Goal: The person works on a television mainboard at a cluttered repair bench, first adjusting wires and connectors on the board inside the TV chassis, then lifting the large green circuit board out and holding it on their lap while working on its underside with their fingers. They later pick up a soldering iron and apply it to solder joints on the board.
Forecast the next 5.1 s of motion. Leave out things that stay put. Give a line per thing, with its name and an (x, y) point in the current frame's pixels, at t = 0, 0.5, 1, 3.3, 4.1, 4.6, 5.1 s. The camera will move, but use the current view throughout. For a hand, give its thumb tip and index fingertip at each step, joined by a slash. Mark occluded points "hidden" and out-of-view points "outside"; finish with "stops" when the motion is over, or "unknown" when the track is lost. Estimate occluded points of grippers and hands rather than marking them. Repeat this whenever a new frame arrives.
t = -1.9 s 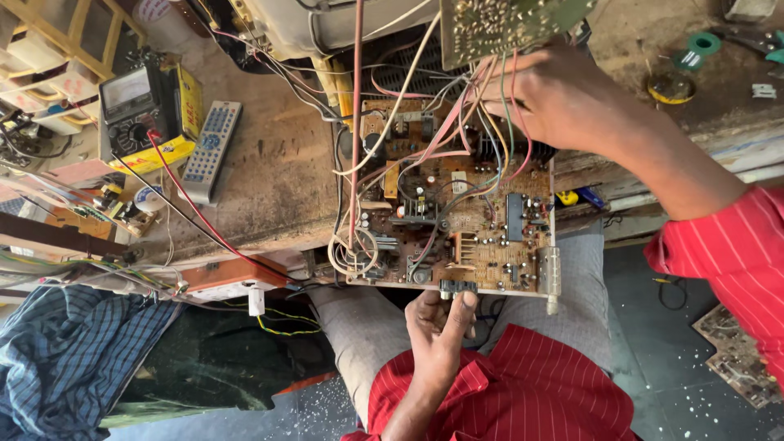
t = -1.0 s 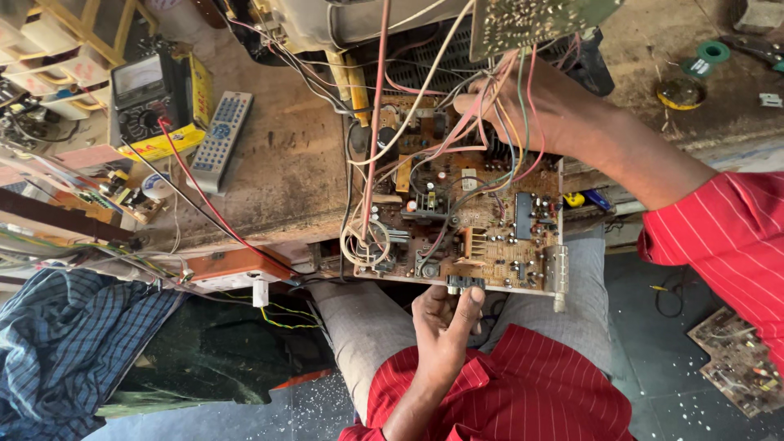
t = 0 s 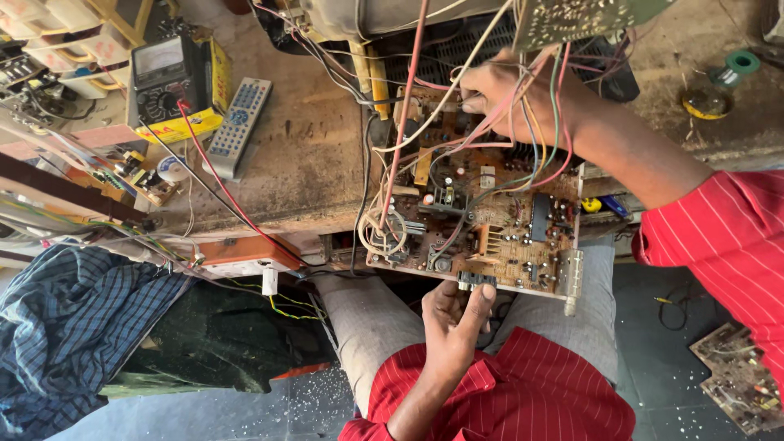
television mainboard: (478, 192) (484, 192) (488, 188) (515, 179) (536, 170) (536, 161) (525, 161)
wooden drawer: (347, 251) (347, 251) (347, 251) (347, 251) (347, 251) (401, 222) (428, 227)
thin red wires with white connector: (463, 86) (471, 102) (526, 78) (655, 135) hidden hidden hidden
right hand: (468, 109)/(462, 88) (465, 94)/(482, 90) (529, 93)/(529, 86) (613, 208)/(611, 187) (635, 181)/(635, 163) (633, 168)/(640, 146) (639, 162)/(637, 141)

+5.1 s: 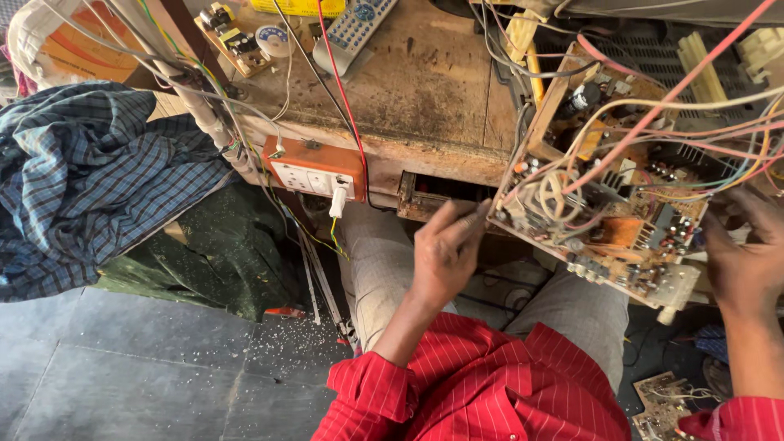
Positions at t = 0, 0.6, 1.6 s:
television mainboard: (606, 178) (663, 191) (641, 207)
left hand: (484, 223)/(492, 204) (540, 278)/(549, 258) (529, 267)/(535, 254)
right hand: (703, 215)/(711, 193) outside (752, 187)/(741, 180)

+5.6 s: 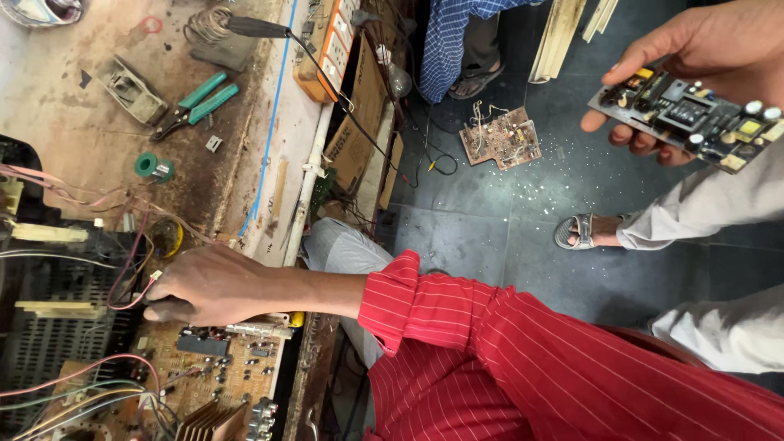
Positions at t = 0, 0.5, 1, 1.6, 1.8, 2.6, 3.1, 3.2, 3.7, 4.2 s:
television mainboard: (184, 386) (179, 396) (180, 401) (204, 385) (203, 402) outside outside (182, 383) (203, 356) (205, 350)
right hand: (145, 322)/(165, 316) (165, 316)/(158, 310) (179, 308)/(157, 305) (232, 259)/(183, 260) (260, 263)/(191, 252) outside (293, 414)/(324, 428) (292, 419)/(320, 433) (333, 368)/(328, 376) (335, 330)/(338, 336)

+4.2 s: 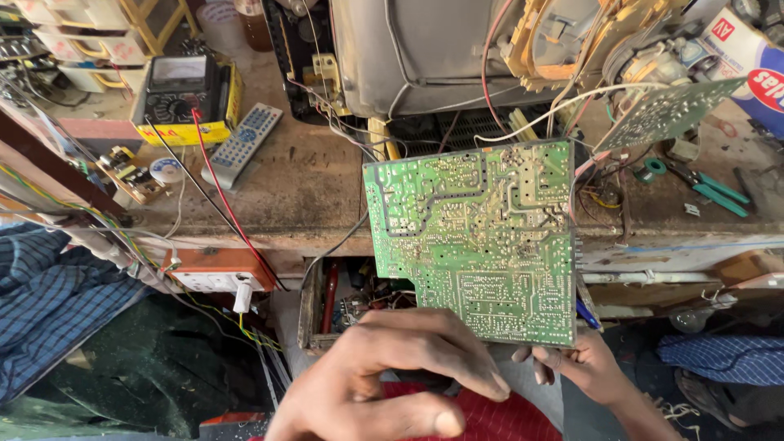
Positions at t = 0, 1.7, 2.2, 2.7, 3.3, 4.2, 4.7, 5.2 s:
television mainboard: (478, 239) hidden hidden (411, 219) (461, 229) (471, 237) (466, 228) (466, 229)
right hand: (541, 351)/(527, 353) (528, 306)/(520, 294) (537, 303)/(526, 289) (528, 305)/(529, 305) (551, 308)/(547, 297) (559, 307)/(558, 295) stops

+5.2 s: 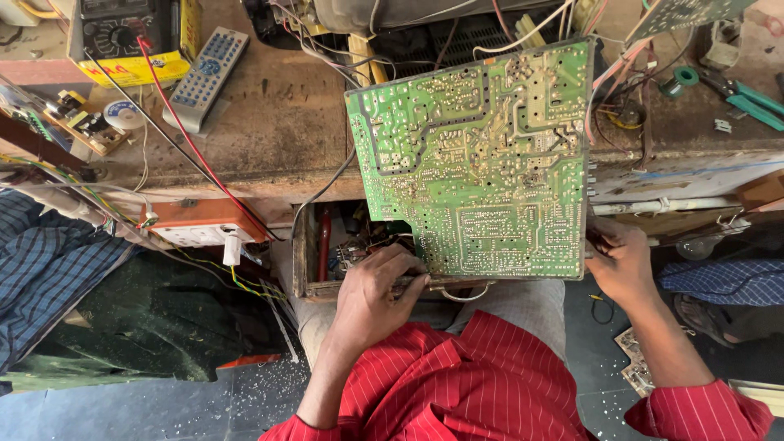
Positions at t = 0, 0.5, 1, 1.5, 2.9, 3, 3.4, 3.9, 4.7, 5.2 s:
left hand: (423, 279)/(417, 271) (423, 277)/(418, 268) (423, 276)/(417, 269) (424, 277)/(419, 268) (416, 279)/(409, 268) (416, 279)/(409, 268) (413, 279)/(406, 267) (409, 279)/(402, 269) (409, 278)/(402, 269) (423, 281)/(411, 272)
right hand: (576, 245)/(576, 232) (575, 248)/(570, 228) (575, 243)/(571, 230) (576, 245)/(571, 229) (583, 240)/(578, 229) (584, 240)/(579, 230) (583, 236)/(582, 235) (587, 234)/(590, 240) (587, 237)/(591, 245) (630, 224)/(622, 219)

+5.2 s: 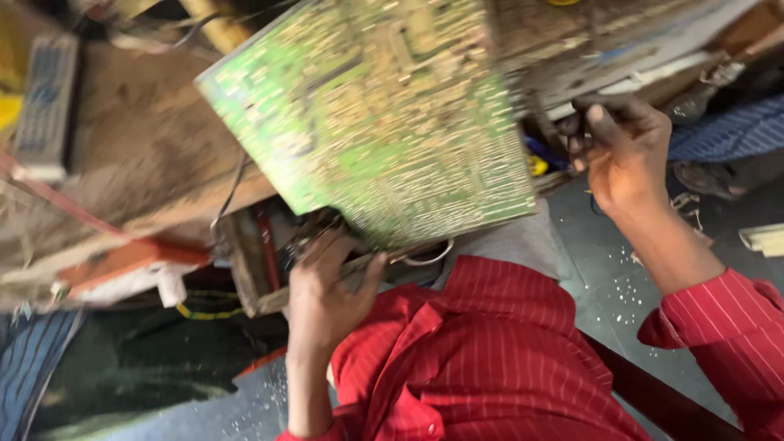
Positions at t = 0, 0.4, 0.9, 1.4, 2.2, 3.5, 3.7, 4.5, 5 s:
television mainboard: (386, 116) (363, 116) (415, 108) (392, 89) (402, 169) (437, 192) (428, 197) (431, 210) (420, 188)
wooden drawer: (343, 245) (343, 245) (343, 245) (343, 245) (409, 253) (422, 277) stops
left hand: (379, 257)/(362, 251) (388, 253)/(372, 245) (396, 250)/(375, 241) (381, 237)/(366, 224) (359, 260)/(336, 257) (349, 272)/(328, 263) (352, 271)/(330, 263) (351, 275)/(325, 270) (342, 276)/(319, 277)
right hand: (596, 118)/(587, 114) (548, 197)/(542, 165) (526, 188)/(522, 171) unknown

